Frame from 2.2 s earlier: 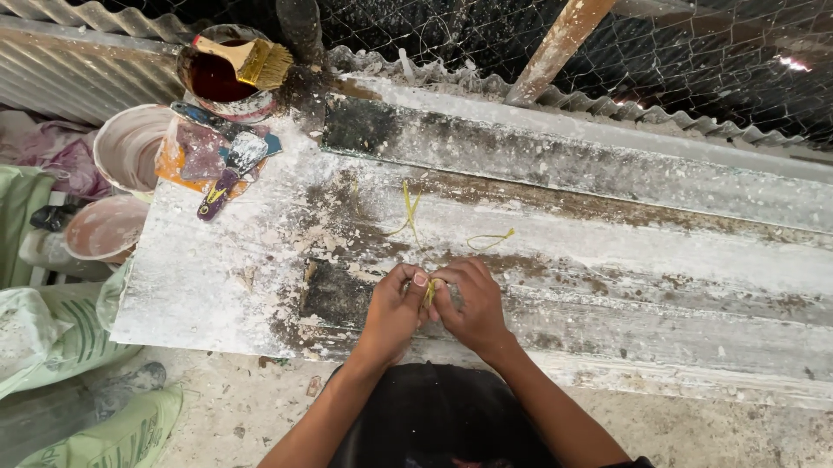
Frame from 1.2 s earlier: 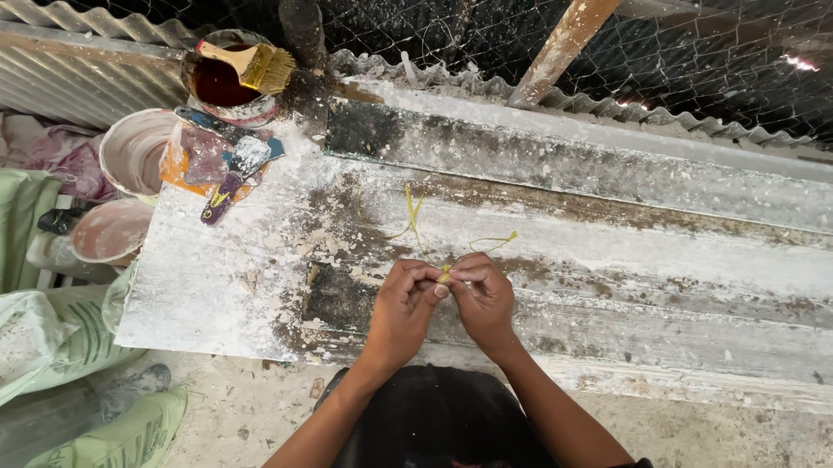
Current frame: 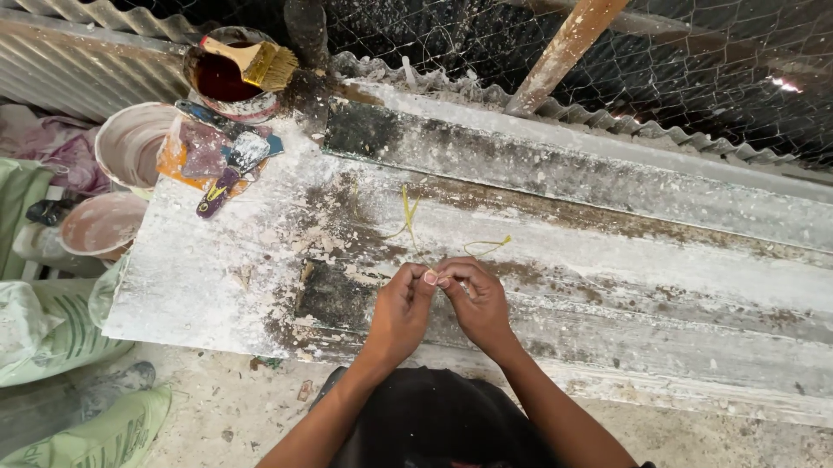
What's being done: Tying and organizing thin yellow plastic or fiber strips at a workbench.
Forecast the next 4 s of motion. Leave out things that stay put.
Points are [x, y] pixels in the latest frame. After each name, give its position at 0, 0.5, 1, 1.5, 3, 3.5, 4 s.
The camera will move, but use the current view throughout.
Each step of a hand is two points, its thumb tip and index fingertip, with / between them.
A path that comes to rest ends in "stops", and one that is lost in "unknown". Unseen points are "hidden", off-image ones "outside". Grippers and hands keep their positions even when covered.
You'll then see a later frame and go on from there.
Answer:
thin yellow strip: [440, 277] [448, 277] [454, 278] [455, 297] [469, 304] [435, 296] [459, 312]
left hand: [432, 277]/[433, 283] [442, 287]/[439, 283] [439, 295]/[440, 286] [440, 300]/[449, 315] [449, 316]/[470, 331] [426, 282]/[420, 284] [444, 319]/[462, 335]
right hand: [439, 281]/[438, 277] [450, 279]/[448, 275] [467, 272]/[466, 262] [468, 289]/[462, 301] [486, 283]/[488, 287] [458, 311]/[467, 314] [485, 289]/[485, 290]

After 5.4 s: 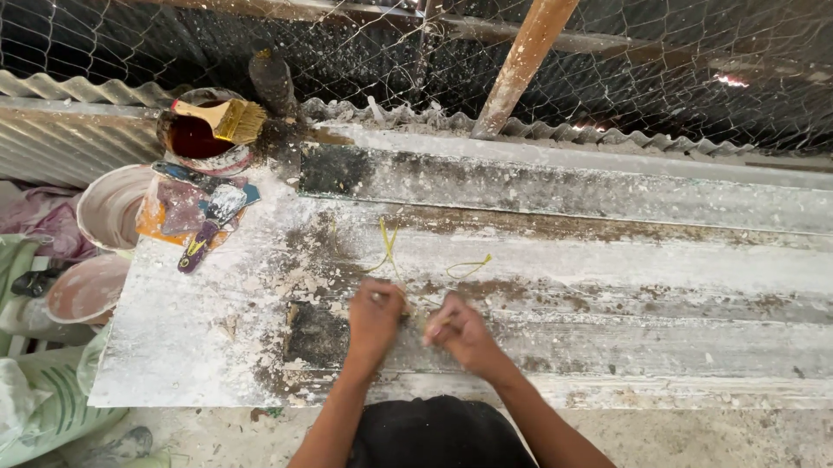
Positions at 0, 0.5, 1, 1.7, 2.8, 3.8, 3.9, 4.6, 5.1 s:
thin yellow strip: [416, 313] [430, 304] [421, 300] [463, 268] stops
thin yellow strip: [391, 257] [391, 257] [391, 257] [392, 262] [413, 281] [544, 305] [557, 309] [593, 340] [629, 287]
left hand: [407, 293]/[400, 297] [417, 316]/[438, 323] [404, 295]/[402, 300] [408, 284]/[408, 275] [423, 303]/[426, 297] [514, 323]/[511, 321] [521, 324]/[518, 321] [516, 340]/[526, 326] [547, 318]/[541, 314]
right hand: [429, 323]/[439, 326] [461, 295]/[464, 295] [427, 328]/[434, 329] [484, 263]/[480, 266] [454, 281]/[435, 279] [513, 272]/[494, 280] [519, 273]/[502, 284] [549, 340]/[530, 342] [541, 303]/[516, 308]

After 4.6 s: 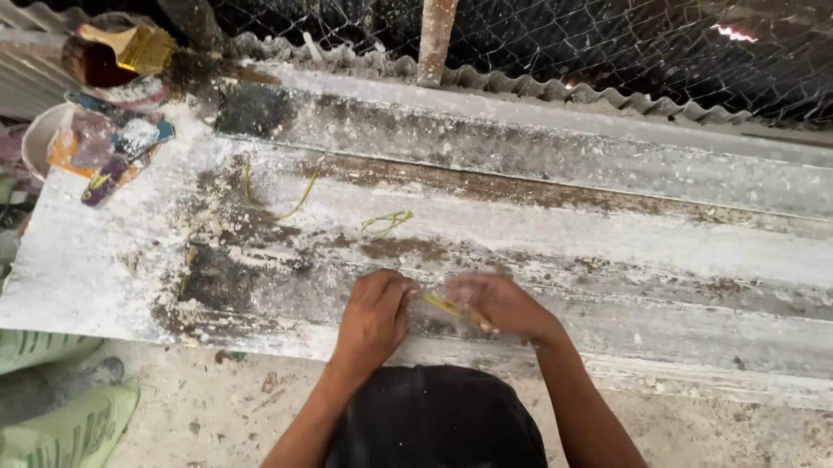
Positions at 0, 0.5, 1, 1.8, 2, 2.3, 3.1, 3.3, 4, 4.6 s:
thin yellow strip: [440, 303] [486, 245] [453, 250] [434, 294] [434, 295] [446, 290] [438, 286] [430, 271] [435, 269] [450, 268]
left hand: [403, 302]/[415, 288] [438, 282]/[434, 278] [439, 303]/[449, 291] [434, 275]/[435, 283] [431, 271]/[439, 279] [435, 284]/[433, 283] [430, 282]/[433, 278] [424, 275]/[425, 273] [431, 267]/[429, 270] [437, 284]/[436, 268]
right hand: [456, 308]/[442, 309] [448, 268]/[428, 272] [454, 277]/[439, 273] [438, 282]/[444, 278] [439, 285]/[440, 277] [448, 289]/[463, 286] [443, 278]/[446, 271] [433, 283]/[431, 267] [444, 271]/[441, 266] [466, 263]/[463, 260]

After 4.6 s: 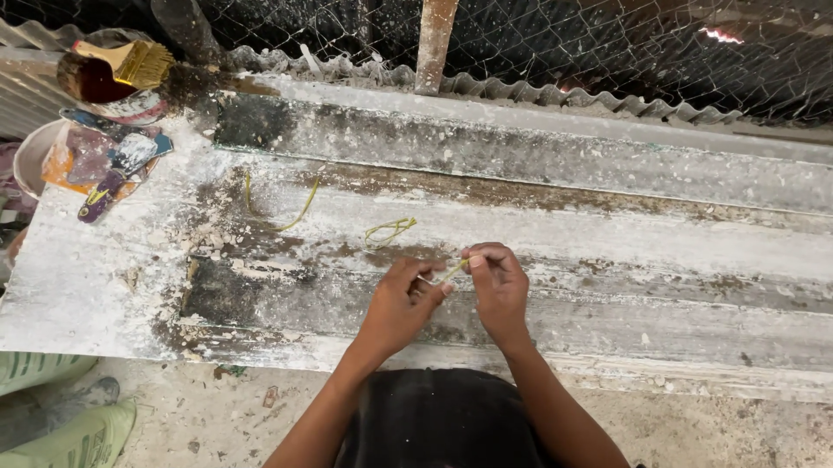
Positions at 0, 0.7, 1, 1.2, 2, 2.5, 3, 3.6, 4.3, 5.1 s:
thin yellow strip: [458, 266] [451, 280] [451, 263] [438, 268] [412, 278] [447, 283] [430, 268] [420, 272] [380, 234] [386, 231]
thin yellow strip: [282, 229] [282, 229] [282, 229] [282, 229] [282, 229] [282, 229] [282, 229] [282, 229] [282, 229] [411, 219]
left hand: [446, 284]/[443, 268] [429, 272]/[416, 306] [425, 280]/[425, 298] [415, 262]/[429, 257] [393, 263]/[408, 260] [446, 308]/[451, 309] [403, 263]/[407, 258] [409, 267]/[403, 273] [354, 244]/[348, 244] [405, 235]/[404, 230]
right hand: [473, 262]/[470, 259] [457, 284]/[459, 294] [468, 266]/[469, 286] [460, 262]/[448, 262] [431, 302]/[443, 304] [471, 260]/[472, 267] [457, 268]/[463, 277] [437, 261]/[445, 263] [406, 228]/[401, 231] [412, 236]/[384, 248]

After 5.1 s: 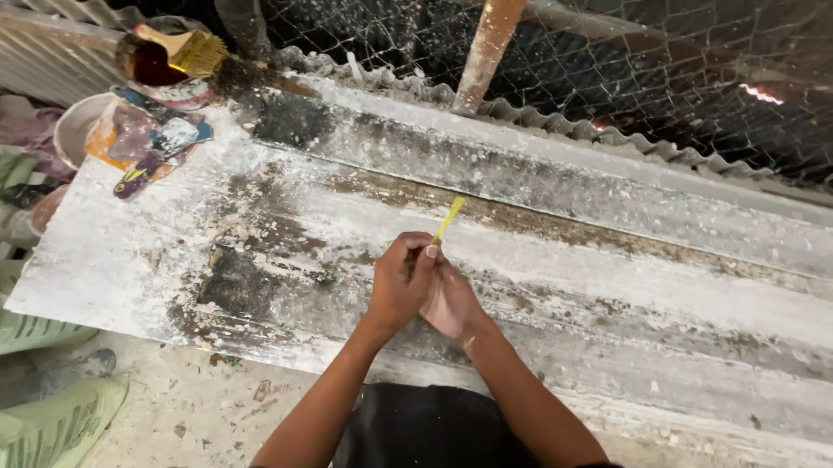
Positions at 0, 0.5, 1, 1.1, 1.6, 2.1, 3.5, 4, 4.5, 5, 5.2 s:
thin yellow strip: [440, 234] [440, 278] [461, 277] [461, 277] [480, 311] [471, 313] [479, 266] [472, 286] [465, 308] [458, 330] [470, 326]
left hand: [431, 248]/[430, 243] [433, 272]/[435, 272] [452, 297]/[451, 296] [454, 299]/[452, 300] [451, 287]/[447, 268] [424, 295]/[439, 301] [459, 318]/[460, 303] [468, 368]/[474, 361] [451, 334]/[465, 329] [453, 300]/[458, 306] [465, 305]/[464, 302]
right hand: [436, 250]/[406, 257] [484, 239]/[468, 256] [484, 253]/[447, 243] [484, 251]/[449, 241] [470, 266]/[451, 279] [465, 325]/[452, 324] [467, 297]/[456, 296] [463, 352]/[454, 352] [452, 329]/[452, 326] [462, 313]/[468, 302] [477, 319]/[490, 312]

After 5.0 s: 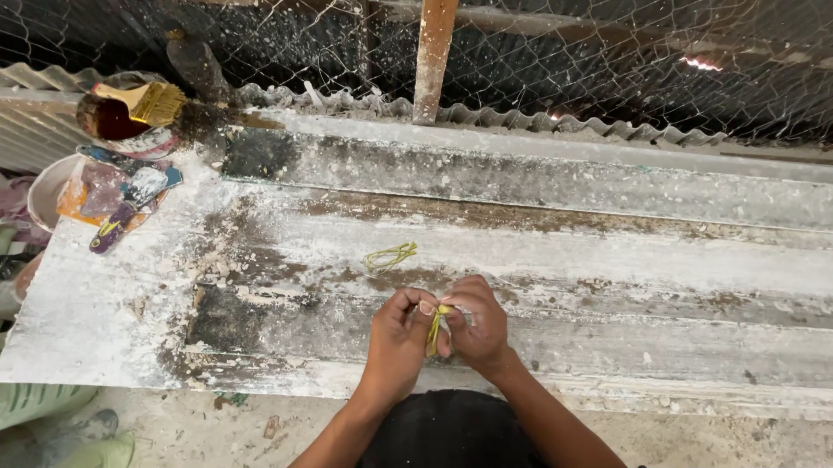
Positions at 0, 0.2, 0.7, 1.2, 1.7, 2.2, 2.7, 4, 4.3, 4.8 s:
thin yellow strip: [436, 328] [444, 321] [453, 302] [447, 302] [439, 292] [441, 292] [440, 295] [454, 325] [442, 290] [454, 306]
left hand: [431, 302]/[437, 307] [441, 304]/[441, 302] [446, 311]/[449, 302] [434, 306]/[437, 299] [428, 292]/[433, 292] [434, 289]/[431, 287] [435, 301]/[434, 293] [427, 336]/[417, 356] [427, 316]/[437, 312] [450, 339]/[470, 339]
right hand: [440, 312]/[445, 301] [454, 315]/[466, 306] [450, 306]/[466, 307] [451, 299]/[449, 292] [440, 306]/[436, 291] [446, 296]/[444, 289] [448, 297]/[446, 292] [494, 307]/[493, 322] [454, 294]/[441, 292] [464, 277]/[452, 280]

